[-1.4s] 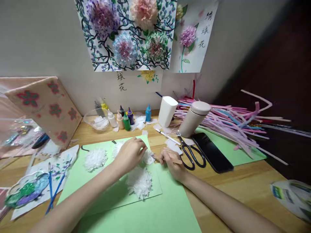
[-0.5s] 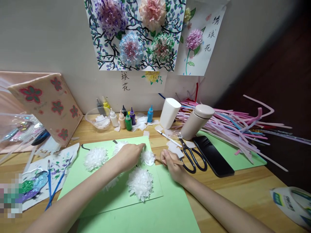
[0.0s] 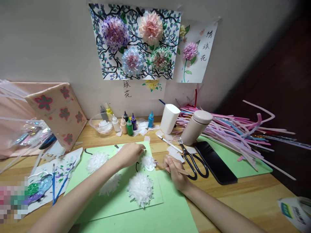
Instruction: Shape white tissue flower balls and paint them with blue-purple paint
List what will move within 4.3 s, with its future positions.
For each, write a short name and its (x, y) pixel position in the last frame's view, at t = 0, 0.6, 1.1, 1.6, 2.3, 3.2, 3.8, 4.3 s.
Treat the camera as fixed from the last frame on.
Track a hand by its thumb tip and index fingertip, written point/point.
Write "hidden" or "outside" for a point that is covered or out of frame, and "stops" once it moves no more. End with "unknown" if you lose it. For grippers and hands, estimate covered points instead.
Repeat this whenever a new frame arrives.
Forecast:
thin wooden stick: (176, 170) (177, 168) (176, 167) (178, 167) (172, 168) (170, 164) (173, 170) (171, 170)
small white tissue square: hidden (143, 126) (138, 128) (145, 141) (150, 162) (153, 171) (154, 167) (153, 166)
left hand: (142, 149)/(146, 150) (144, 135)/(144, 134) (135, 129)/(140, 126) (145, 142)/(142, 139) (148, 159)/(149, 160) (153, 166)/(154, 168) (148, 161)/(151, 163) (149, 159)/(151, 162)
right hand: (169, 158)/(170, 172) (170, 157)/(170, 171) (169, 155)/(168, 169) (172, 156)/(168, 170) (164, 157)/(165, 173) (164, 155)/(163, 169) (166, 159)/(167, 174) (164, 161)/(165, 175)

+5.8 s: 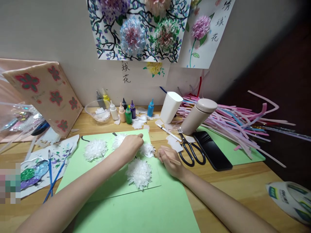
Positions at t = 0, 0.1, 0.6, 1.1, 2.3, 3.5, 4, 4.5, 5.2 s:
thin wooden stick: (168, 159) (168, 159) (169, 155) (172, 160) (172, 161) (176, 160) (177, 160) (175, 160) (179, 162)
small white tissue square: hidden hidden hidden hidden hidden (138, 125) (138, 125) (140, 125) (150, 155)
left hand: (135, 145)/(138, 149) (134, 145)/(138, 150) (132, 145)/(137, 149) (134, 144)/(137, 149) (131, 146)/(137, 150) (134, 138)/(139, 139) (129, 136)/(138, 130) (137, 132)/(143, 132) (145, 155)/(151, 156)
right hand: (161, 151)/(163, 164) (160, 150)/(162, 162) (162, 144)/(164, 160) (165, 149)/(166, 164) (164, 151)/(166, 166) (169, 148)/(170, 163) (170, 149)/(170, 162) (167, 149)/(168, 164) (171, 150)/(171, 165)

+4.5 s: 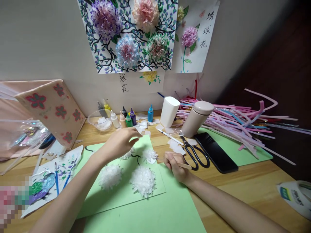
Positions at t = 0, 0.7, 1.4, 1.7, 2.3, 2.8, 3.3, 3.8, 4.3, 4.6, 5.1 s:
thin wooden stick: (177, 164) (181, 166) (171, 166) (170, 164) (172, 165) (168, 164) (169, 164) (176, 166) (176, 165) (178, 165) (171, 167)
small white tissue square: (140, 131) (152, 160) (152, 158) hidden hidden hidden hidden hidden hidden hidden hidden
small white tissue square: hidden hidden hidden hidden hidden hidden hidden (137, 131) (137, 131) (138, 129) (145, 143)
left hand: (138, 139)/(143, 138) (148, 161)/(154, 161) (144, 159)/(152, 159) (134, 147)/(138, 149) (136, 150)/(138, 151) (135, 150)/(137, 154) (135, 150)/(138, 154) (138, 145)/(138, 147) (136, 142)/(139, 137) (135, 136)/(137, 134) (141, 140)/(144, 141)
right hand: (168, 153)/(171, 168) (172, 154)/(173, 169) (163, 157)/(166, 170) (161, 157)/(164, 169) (163, 155)/(166, 168) (162, 155)/(165, 168) (162, 155)/(165, 168) (168, 155)/(170, 169) (168, 154)/(169, 169) (168, 154)/(170, 169) (162, 159)/(166, 172)

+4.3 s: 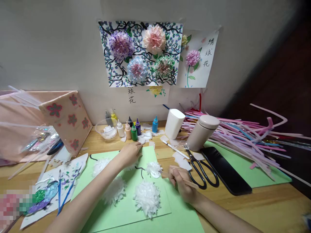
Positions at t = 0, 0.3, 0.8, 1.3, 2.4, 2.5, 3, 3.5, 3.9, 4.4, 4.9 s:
thin wooden stick: (183, 181) (185, 182) (177, 183) (174, 182) (175, 184) (173, 184) (168, 177) (167, 175) (168, 175) (169, 176) (165, 174)
small white tissue square: (142, 140) (144, 140) (150, 155) (155, 179) (156, 173) (156, 173) (154, 171) (152, 171) hidden hidden hidden
left hand: (141, 153)/(143, 148) (140, 146)/(143, 144) (147, 151)/(150, 152) (153, 172)/(156, 173) (150, 167)/(153, 171) (149, 165)/(153, 168) (139, 161)/(147, 163) stops
right hand: (174, 169)/(176, 185) (175, 169)/(176, 185) (167, 173)/(172, 188) (164, 173)/(166, 187) (165, 176)/(168, 189) (163, 176)/(167, 188) (156, 166)/(161, 179) (156, 167)/(163, 181) (161, 168)/(168, 183) (161, 169)/(168, 184) (156, 168)/(164, 181)

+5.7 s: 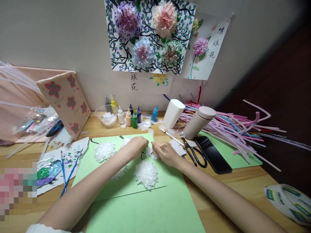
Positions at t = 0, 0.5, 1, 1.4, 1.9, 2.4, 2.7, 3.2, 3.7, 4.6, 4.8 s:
thin wooden stick: (161, 150) (161, 152) (178, 155) (178, 153) (182, 154) (175, 157) (176, 159) (173, 157) (174, 157) (167, 158) (164, 151)
small white tissue square: hidden hidden (146, 127) (146, 127) (147, 126) (150, 131) (150, 135) (153, 151) (155, 152) (153, 152) (151, 152)
left hand: (138, 147)/(146, 148) (138, 147)/(144, 150) (134, 139)/(147, 133) (134, 139)/(146, 132) (144, 131)/(146, 130) (147, 129)/(149, 129) (147, 134)/(149, 136) (150, 148)/(150, 151) (147, 151)/(149, 153) (140, 147)/(142, 149) (140, 147)/(142, 150)
right hand: (153, 143)/(159, 156) (154, 147)/(160, 158) (174, 145)/(173, 161) (175, 143)/(174, 159) (177, 144)/(174, 159) (170, 147)/(169, 163) (171, 148)/(171, 165) (164, 150)/(165, 164) (166, 149)/(165, 163) (159, 149)/(164, 161) (158, 144)/(162, 156)

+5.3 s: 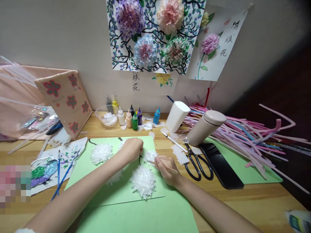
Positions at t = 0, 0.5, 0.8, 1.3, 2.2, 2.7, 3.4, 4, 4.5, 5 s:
thin wooden stick: (165, 167) (166, 164) (171, 167) (163, 138) (156, 134) (161, 132) (161, 130) (171, 141) (165, 141) (164, 143)
left hand: (137, 151)/(140, 154) (139, 150)/(140, 153) (139, 150)/(140, 153) (137, 150)/(140, 153) (136, 151)/(140, 154) (136, 151)/(140, 154) (137, 151)/(139, 154) (152, 135)/(150, 138) (147, 134)/(147, 135) (152, 137)/(149, 138)
right hand: (157, 158)/(160, 171) (157, 156)/(159, 169) (162, 155)/(162, 167) (158, 137)/(154, 136) (153, 129)/(153, 132) (159, 134)/(157, 134) (156, 132)/(153, 131) (157, 136)/(159, 136) (155, 137)/(155, 136) (154, 136)/(155, 136)

